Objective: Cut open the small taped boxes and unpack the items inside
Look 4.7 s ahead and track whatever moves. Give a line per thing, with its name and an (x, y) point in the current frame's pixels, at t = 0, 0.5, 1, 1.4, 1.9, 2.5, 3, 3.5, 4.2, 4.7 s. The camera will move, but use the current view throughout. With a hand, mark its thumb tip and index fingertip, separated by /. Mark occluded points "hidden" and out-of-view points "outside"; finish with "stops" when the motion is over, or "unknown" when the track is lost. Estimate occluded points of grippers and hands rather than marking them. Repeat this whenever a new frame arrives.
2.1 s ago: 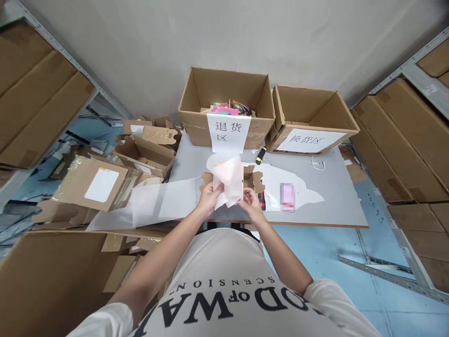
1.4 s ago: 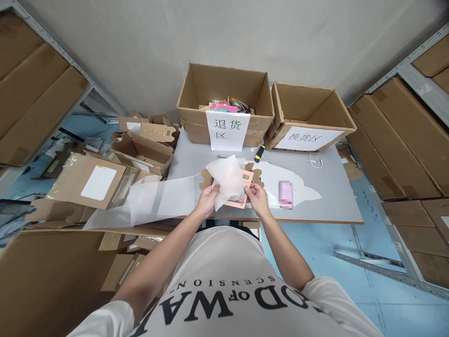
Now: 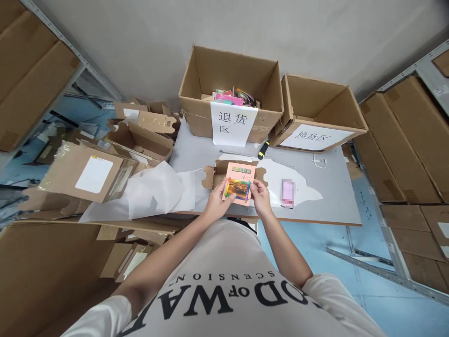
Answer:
pink booklet with colorful cover: (239, 183) (232, 181) (236, 188) (239, 189) (234, 194) (230, 188) (235, 181) (231, 173) (321, 104) hidden
left hand: (236, 196)/(228, 177) (235, 194)/(240, 181) (227, 192)/(230, 185) (226, 193)/(224, 184) (225, 197)/(234, 188) (220, 188)/(227, 185) (222, 190)/(220, 180) (221, 182)/(217, 173) (208, 182)/(205, 179) (195, 187)/(192, 184)
right hand: (251, 184)/(249, 182) (243, 193)/(237, 182) (248, 193)/(246, 184) (251, 195)/(250, 185) (238, 202)/(236, 191) (244, 195)/(243, 192) (249, 189)/(248, 187) (243, 185)/(243, 175) (317, 118)/(322, 114) (322, 127)/(324, 123)

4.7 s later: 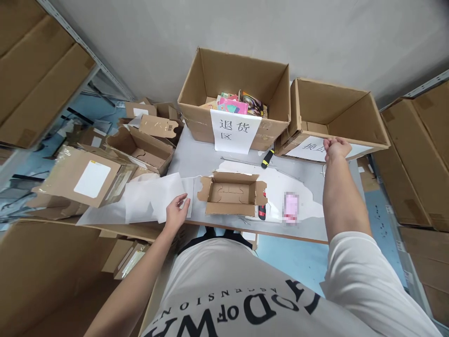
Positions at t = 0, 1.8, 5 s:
left hand: (189, 199)/(187, 195) outside (97, 296)/(109, 285)
right hand: (334, 140)/(337, 136) (145, 156)/(147, 129) (127, 261)/(121, 259)

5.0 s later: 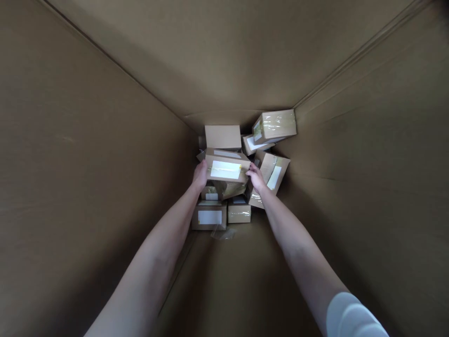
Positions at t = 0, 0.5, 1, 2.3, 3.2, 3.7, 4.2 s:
small taped box with white labels: (227, 169) (225, 206) hidden hidden hidden hidden outside
left hand: (204, 159)/(210, 160) (125, 213)/(175, 176) unknown
right hand: (247, 174)/(243, 162) (279, 219)/(287, 172) unknown

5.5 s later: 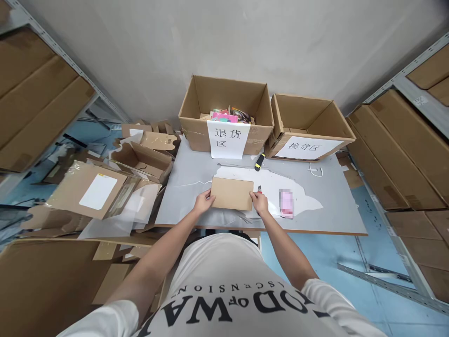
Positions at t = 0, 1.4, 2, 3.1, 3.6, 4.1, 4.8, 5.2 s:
right hand: (251, 192)/(250, 200) (248, 207)/(248, 198) (254, 191)/(253, 192) (255, 199)/(254, 193) (249, 201)/(249, 193) (254, 192)/(252, 196) (252, 196)/(252, 192) (247, 211)/(249, 199)

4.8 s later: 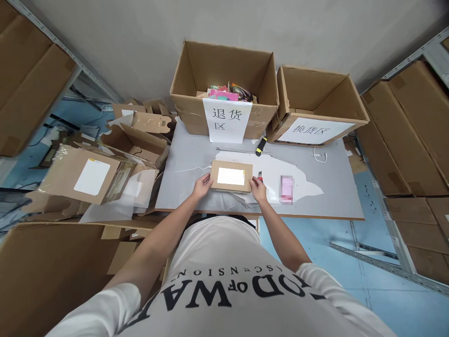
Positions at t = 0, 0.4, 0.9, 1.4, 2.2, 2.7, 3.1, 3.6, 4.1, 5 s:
red and black utility knife: (260, 177) (260, 177) (260, 177) (260, 177) (260, 177) (264, 179) (259, 155) (187, 169) (175, 165) (205, 176)
left hand: (214, 179)/(210, 172) (215, 191)/(213, 181) (212, 181)/(211, 174) (215, 181)/(211, 173) (214, 176)/(209, 168) (229, 194)/(231, 183) (228, 191)/(231, 181) (225, 192)/(231, 180) stops
right hand: (252, 182)/(252, 178) (247, 197)/(249, 184) (252, 183)/(251, 182) (250, 177)/(250, 180) (263, 185)/(264, 183) (257, 191)/(263, 185) (262, 172)/(267, 157) (230, 178)/(220, 170) (232, 176)/(219, 170) (244, 174)/(231, 174)

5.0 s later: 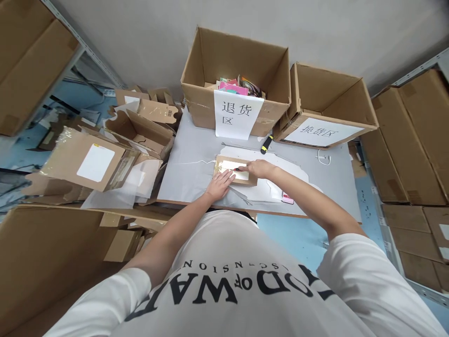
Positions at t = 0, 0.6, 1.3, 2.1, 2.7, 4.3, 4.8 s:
red and black utility knife: (242, 168) (284, 173) (311, 183) (293, 176) (289, 166) (286, 195) (275, 173)
right hand: (250, 172)/(237, 170) (283, 179)/(267, 175) (279, 189)/(279, 180) (271, 189)/(270, 180) (272, 190)/(270, 181) (271, 204)/(274, 192) (257, 182)/(266, 173)

